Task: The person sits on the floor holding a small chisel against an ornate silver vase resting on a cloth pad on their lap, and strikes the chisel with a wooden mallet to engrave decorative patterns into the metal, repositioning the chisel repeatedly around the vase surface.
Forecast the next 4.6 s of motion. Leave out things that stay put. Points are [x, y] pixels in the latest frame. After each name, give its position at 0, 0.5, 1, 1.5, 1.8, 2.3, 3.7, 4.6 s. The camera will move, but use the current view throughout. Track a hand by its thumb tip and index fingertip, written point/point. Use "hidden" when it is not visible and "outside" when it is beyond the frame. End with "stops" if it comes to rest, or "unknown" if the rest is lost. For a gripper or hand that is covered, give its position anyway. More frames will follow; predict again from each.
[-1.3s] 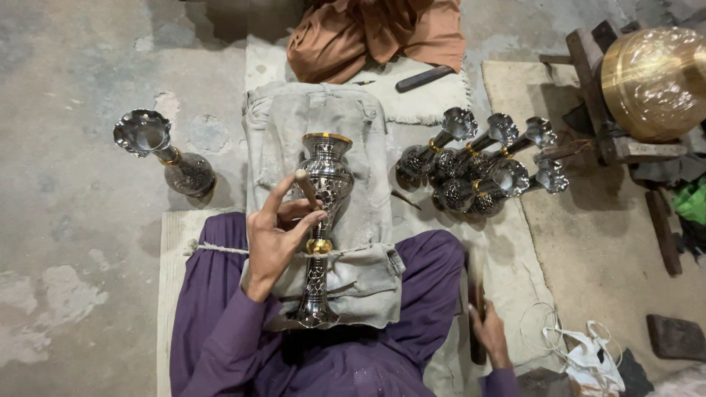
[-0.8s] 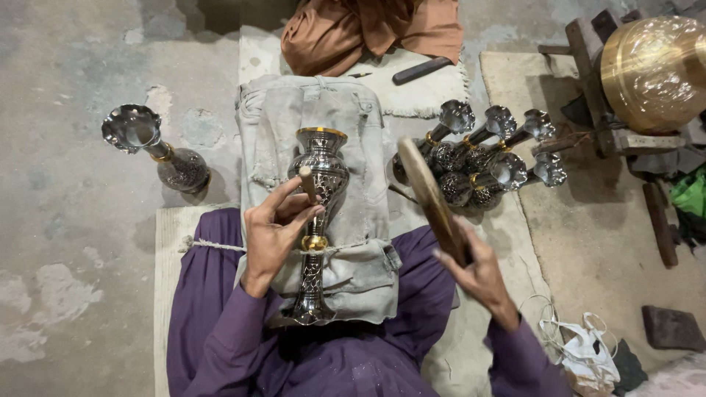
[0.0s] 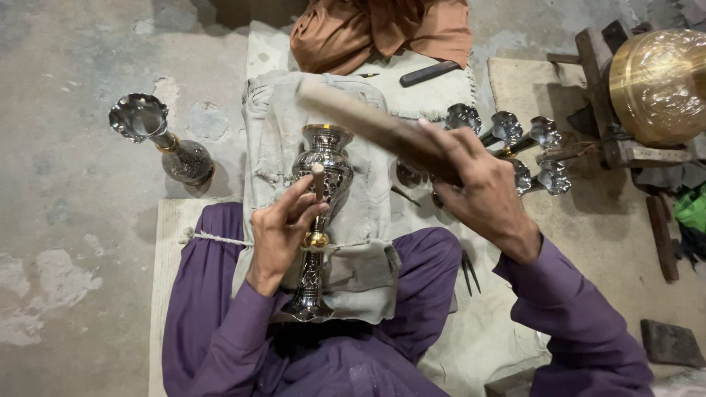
wooden mallet stick: [399, 139] [386, 137] [398, 150] [405, 149] [413, 151] [410, 138] [391, 150] [369, 156]
small metal chisel: [319, 184] [318, 181] [319, 183] [318, 184] [318, 184] [318, 184] [320, 184] [285, 174]
left hand: [319, 206]/[312, 171] [320, 205]/[309, 171] [321, 205]/[310, 169] [317, 207]/[310, 173] [318, 208]/[309, 171] [317, 206]/[309, 172] [317, 209]/[314, 172] [299, 188]/[286, 155]
right hand: [434, 169]/[420, 122] [429, 165]/[408, 123] [439, 173]/[418, 124] [439, 165]/[419, 122] [442, 168]/[421, 124] [438, 165]/[424, 121] [415, 154]/[389, 131] [405, 188]/[398, 157]

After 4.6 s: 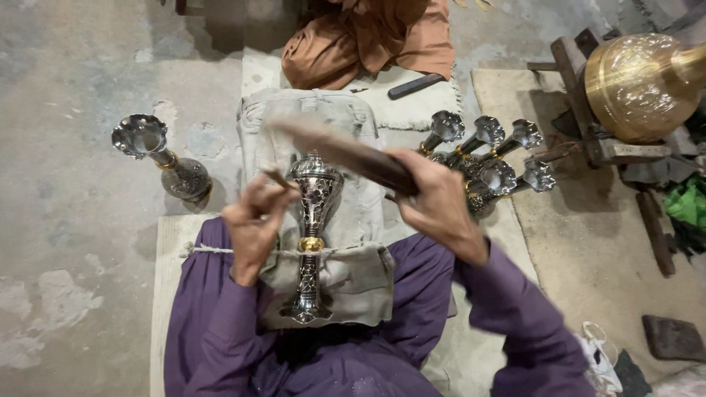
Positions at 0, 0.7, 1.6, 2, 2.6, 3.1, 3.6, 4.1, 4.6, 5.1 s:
wooden mallet stick: [359, 160] [414, 159] [402, 138] [431, 114] [444, 101] [445, 99] [429, 136] [420, 147] [439, 115] [435, 115]
small metal chisel: [280, 182] [338, 152] [336, 154] [338, 152] [339, 148] [340, 147] [341, 147] [335, 152] [336, 149] [339, 147]
left hand: [294, 195]/[280, 163] [336, 172]/[334, 140] [338, 172]/[333, 142] [339, 172]/[333, 140] [339, 171]/[336, 138] [339, 169]/[335, 138] [337, 168]/[335, 138] [335, 171]/[330, 141] [335, 171]/[332, 137] [338, 171]/[334, 136]
right hand: [394, 188]/[385, 159] [416, 216]/[429, 184] [438, 168]/[437, 130] [456, 154]/[465, 116] [449, 147]/[454, 98] [450, 143]/[457, 102] [460, 150]/[446, 119] [440, 165]/[425, 129] [456, 154]/[453, 109] [460, 156]/[455, 113]

